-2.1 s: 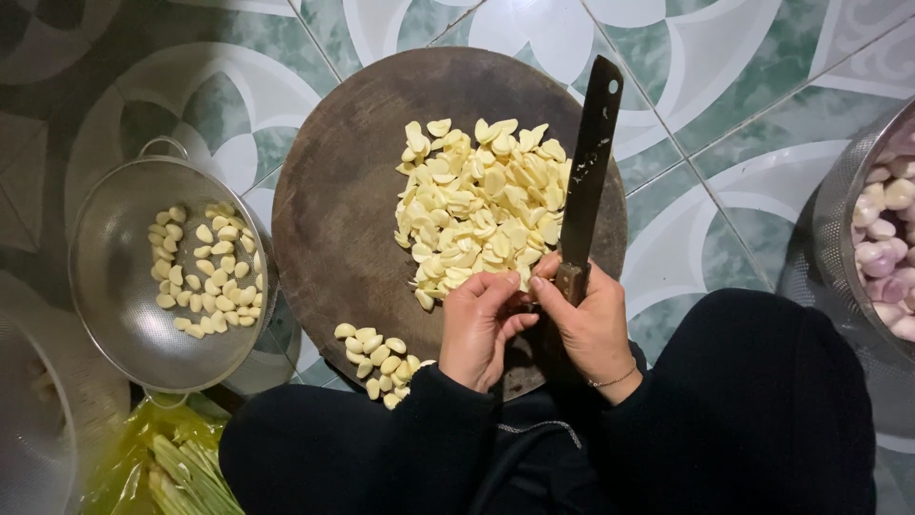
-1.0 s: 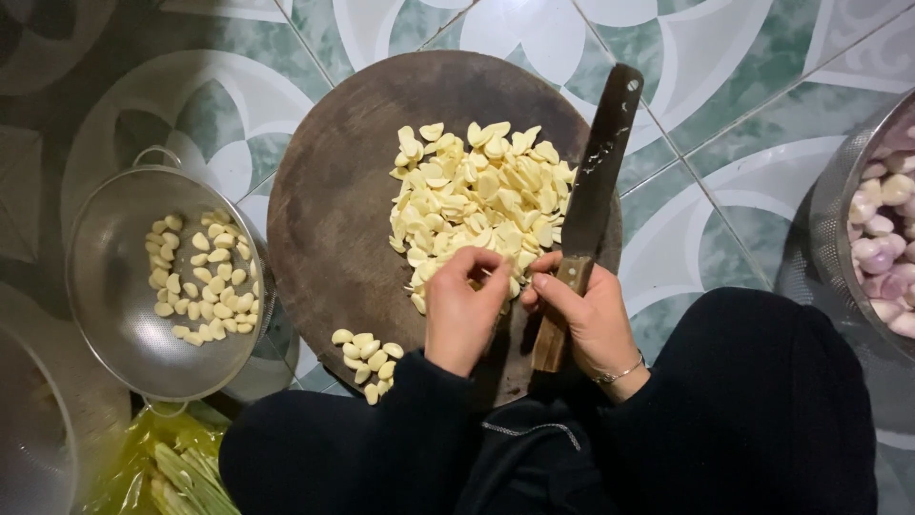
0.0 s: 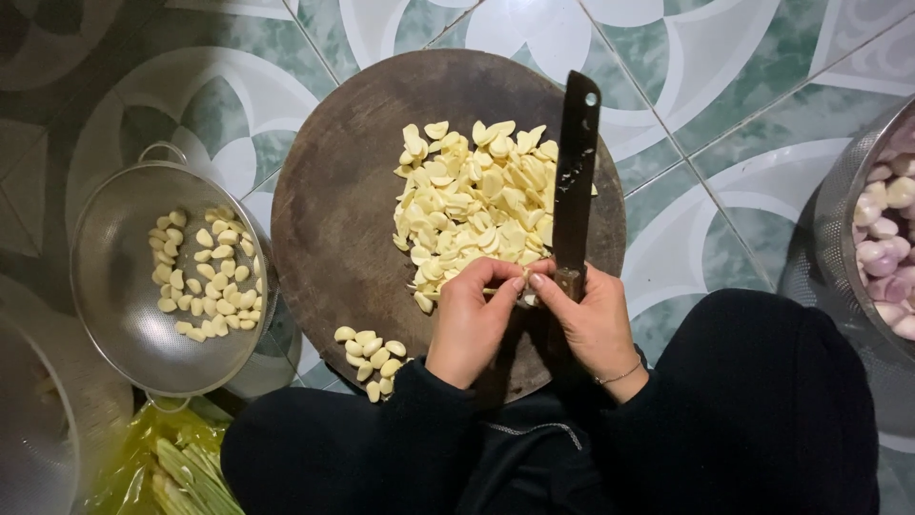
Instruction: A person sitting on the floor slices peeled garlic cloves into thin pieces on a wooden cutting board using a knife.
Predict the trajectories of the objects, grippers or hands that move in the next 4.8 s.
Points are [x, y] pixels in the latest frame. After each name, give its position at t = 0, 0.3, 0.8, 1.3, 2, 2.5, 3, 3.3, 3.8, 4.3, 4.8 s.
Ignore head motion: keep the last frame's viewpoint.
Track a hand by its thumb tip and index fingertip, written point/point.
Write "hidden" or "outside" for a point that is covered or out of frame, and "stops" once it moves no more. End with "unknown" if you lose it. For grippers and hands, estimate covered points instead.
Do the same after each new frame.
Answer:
knife with wooden handle: [572, 222] [577, 216] [607, 214] [610, 209] [610, 215] [612, 215] [593, 215] [587, 220] [586, 230] [584, 227] [578, 230]
pile of garlic slices: [476, 205] [476, 205] [476, 205] [497, 202] [493, 211] [505, 204] [480, 205] stops
left hand: [518, 285]/[522, 281] [496, 276]/[500, 261] [497, 220]/[492, 222] [491, 211]/[492, 181] [444, 187]/[436, 161] [508, 214]/[499, 198] [522, 258]/[519, 253] [520, 269]/[512, 270] [526, 267]/[528, 266] [523, 274]/[527, 270] [530, 286]/[520, 277]
right hand: [529, 281]/[531, 271] [539, 273]/[537, 269] [550, 273]/[552, 263] [545, 268]/[551, 256] [548, 265]/[554, 257] [546, 266]/[554, 256] [536, 273]/[543, 255] [532, 277]/[541, 262] [527, 283]/[538, 270] [529, 279]/[539, 266] [531, 280]/[535, 272]

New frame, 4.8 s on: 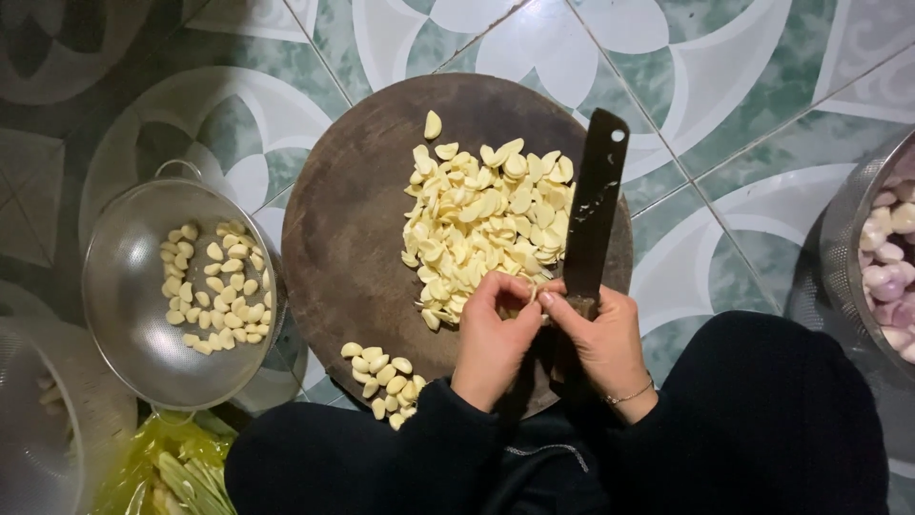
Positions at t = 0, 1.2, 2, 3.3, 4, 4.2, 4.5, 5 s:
knife with wooden handle: [586, 250] [585, 252] [590, 255] outside [523, 294] [541, 291] [526, 336] [587, 365]
pile of garlic slices: [485, 225] [510, 222] [317, 391] [317, 391] [317, 391] [317, 391] [317, 391] [446, 275]
left hand: [538, 305]/[528, 296] [478, 177]/[479, 170] [471, 237]/[466, 238] [377, 419]/[398, 408] [284, 439]/[291, 424] [102, 499]/[152, 460] [303, 414]/[301, 395] [486, 275]/[501, 248]
right hand: [539, 299]/[543, 291] [543, 290]/[546, 289] [552, 284]/[546, 291] outside/[327, 511] [539, 347]/[544, 306] [557, 354]/[561, 308] [538, 390]/[539, 315] [594, 431]/[619, 343]

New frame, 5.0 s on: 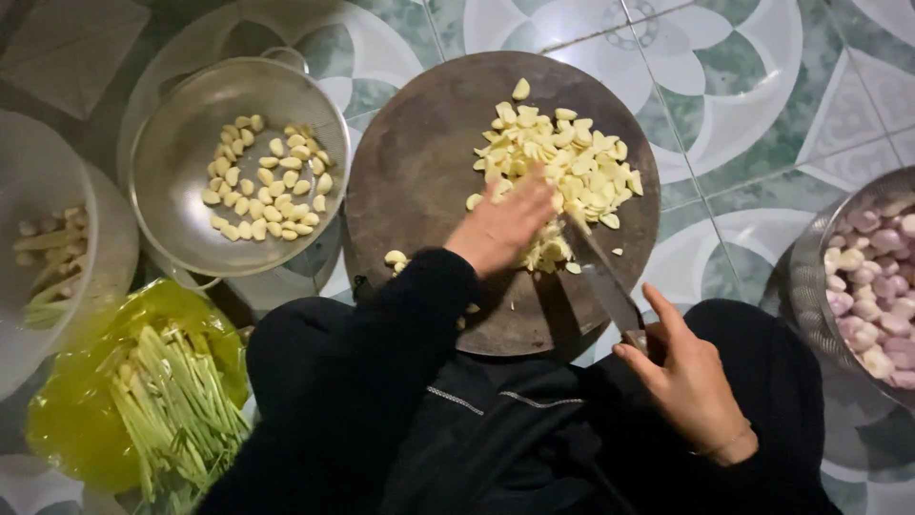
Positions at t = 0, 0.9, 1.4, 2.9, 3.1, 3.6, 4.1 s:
knife with wooden handle: [618, 300] [578, 223] [564, 262] [613, 268] [616, 263] [611, 268] [632, 252]
left hand: [535, 222]/[557, 200] [477, 291]/[478, 281] [482, 194]/[475, 179] [574, 263]/[576, 258] [590, 272]/[583, 262] [574, 283]/[580, 265] [519, 231]/[542, 225]
right hand: [616, 353]/[647, 286] [592, 243]/[585, 226] [597, 304]/[589, 272] [592, 276]/[588, 281] [587, 276]/[596, 291] [577, 281]/[586, 286] [593, 269]/[598, 273]

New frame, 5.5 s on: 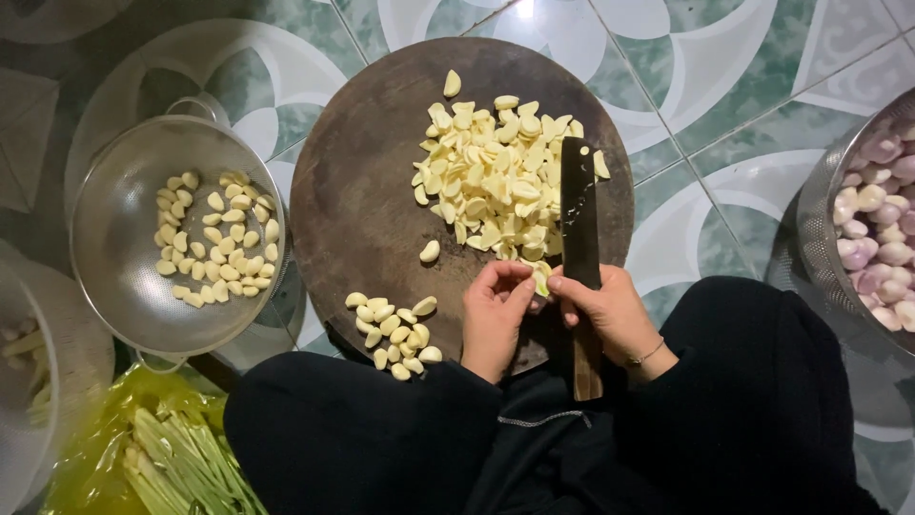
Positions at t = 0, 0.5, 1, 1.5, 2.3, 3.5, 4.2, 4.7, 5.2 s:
knife with wooden handle: [582, 266] [582, 266] [564, 268] [557, 270] [589, 259] [481, 307] [474, 308] [480, 316] [488, 307]
left hand: [532, 283]/[530, 272] [547, 292]/[538, 277] [531, 307]/[538, 295] [508, 300]/[516, 292] [128, 457]/[144, 473] [420, 258]/[421, 246] [418, 267]/[422, 251] stops
right hand: [547, 277]/[548, 285] [546, 275]/[555, 292] [537, 294]/[546, 299] [538, 303]/[545, 310] [565, 275]/[554, 268] [501, 350]/[493, 297] [489, 349]/[476, 295] [506, 356]/[489, 301] [510, 351]/[496, 301]

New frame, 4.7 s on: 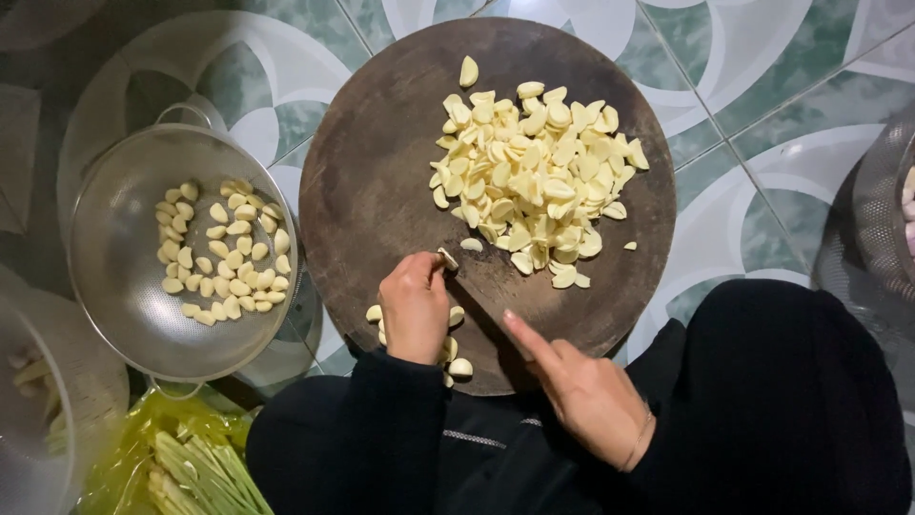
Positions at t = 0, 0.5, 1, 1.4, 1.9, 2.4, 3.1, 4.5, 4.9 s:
knife with wooden handle: [503, 329] [512, 318] [490, 310] [508, 322] [516, 318] [499, 315] [528, 311] [491, 308] [516, 316]
peeled garlic clove: [456, 315] [456, 315] [456, 315] [456, 315] [456, 315] [456, 315] [453, 261] stops
left hand: [434, 276]/[440, 262] [434, 274]/[439, 262] [434, 274]/[438, 263] [434, 274]/[438, 267] [435, 273]/[439, 266] [433, 274]/[437, 267] [447, 262]/[448, 248] [436, 274]/[440, 257] [438, 275]/[442, 255]
right hand: [534, 372]/[513, 314] [537, 365]/[521, 311] [513, 353]/[493, 295] [532, 370]/[509, 312] [546, 370]/[523, 311] [523, 357]/[502, 304] [555, 356]/[536, 298] [515, 347]/[495, 291] [544, 370]/[523, 311]

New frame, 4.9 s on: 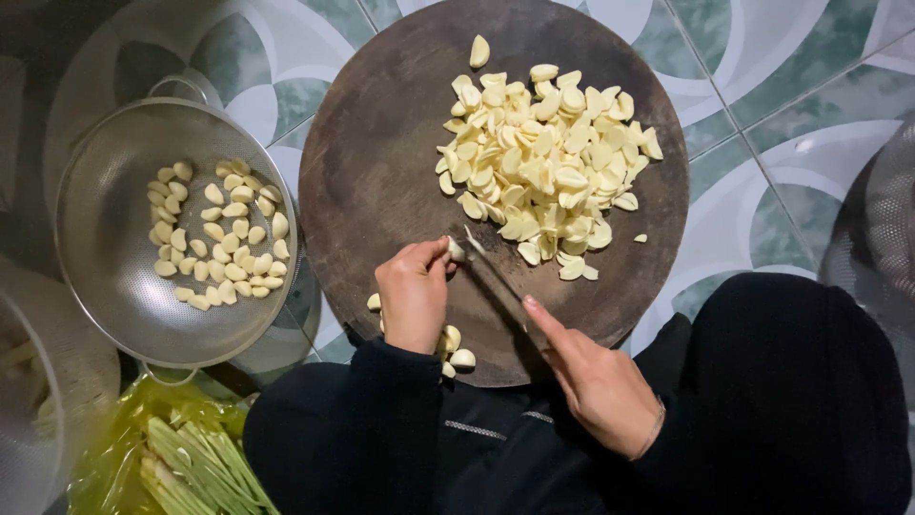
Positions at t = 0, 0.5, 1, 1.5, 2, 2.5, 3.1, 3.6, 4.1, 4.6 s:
knife with wooden handle: [523, 305] [507, 297] [492, 288] [516, 308] [525, 313] [522, 315] [505, 305] [570, 306] [544, 236] [549, 215]
left hand: [443, 261]/[448, 241] [441, 260]/[449, 243] [445, 252]/[450, 246] [441, 263]/[448, 247] [443, 263]/[451, 248] [441, 261]/[449, 250] [440, 260]/[444, 250] [474, 231]/[465, 232] [510, 271]/[501, 257] [526, 281]/[520, 255]
right hand: [550, 360]/[530, 300] [539, 354]/[515, 291] [519, 331]/[491, 277] [543, 360]/[520, 300] [557, 372]/[534, 308] [548, 363]/[529, 302] [529, 350]/[509, 290] [590, 361]/[589, 299] [533, 294]/[540, 291] [534, 281]/[543, 280]

